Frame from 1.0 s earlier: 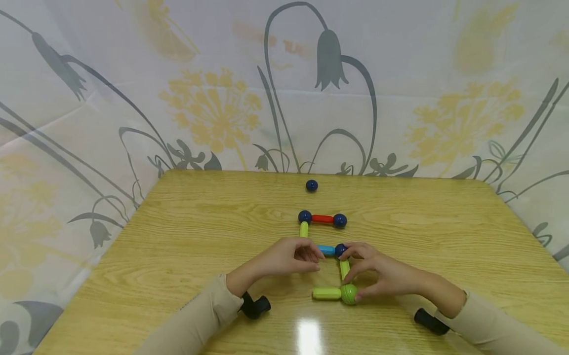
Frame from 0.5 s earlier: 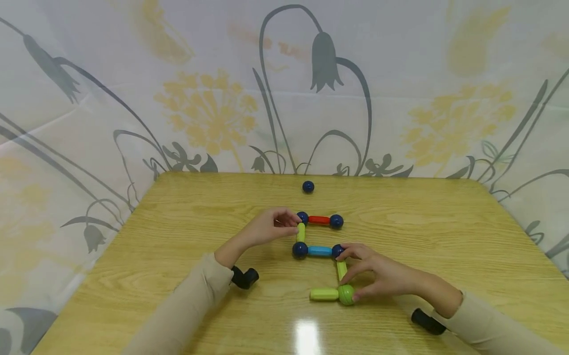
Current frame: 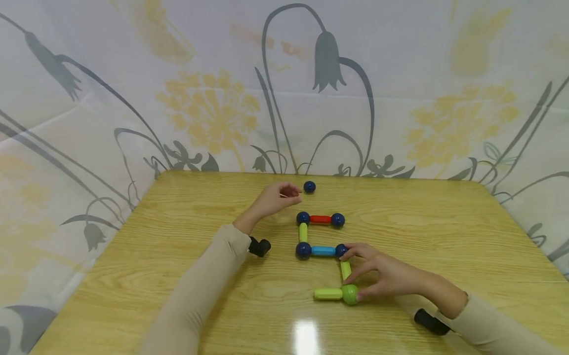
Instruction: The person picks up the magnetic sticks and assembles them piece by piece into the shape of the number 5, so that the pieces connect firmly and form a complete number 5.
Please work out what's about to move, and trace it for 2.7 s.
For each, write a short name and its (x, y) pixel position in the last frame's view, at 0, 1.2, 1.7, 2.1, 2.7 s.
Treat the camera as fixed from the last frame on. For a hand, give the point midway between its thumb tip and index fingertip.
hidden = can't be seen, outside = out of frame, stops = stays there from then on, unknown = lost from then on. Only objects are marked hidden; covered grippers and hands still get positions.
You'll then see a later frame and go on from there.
dark blue magnetic ball: (309, 187) (305, 192) (289, 197) (291, 210) (289, 242)
left hand: (304, 197) (309, 192) (294, 196) (294, 210) (292, 242)

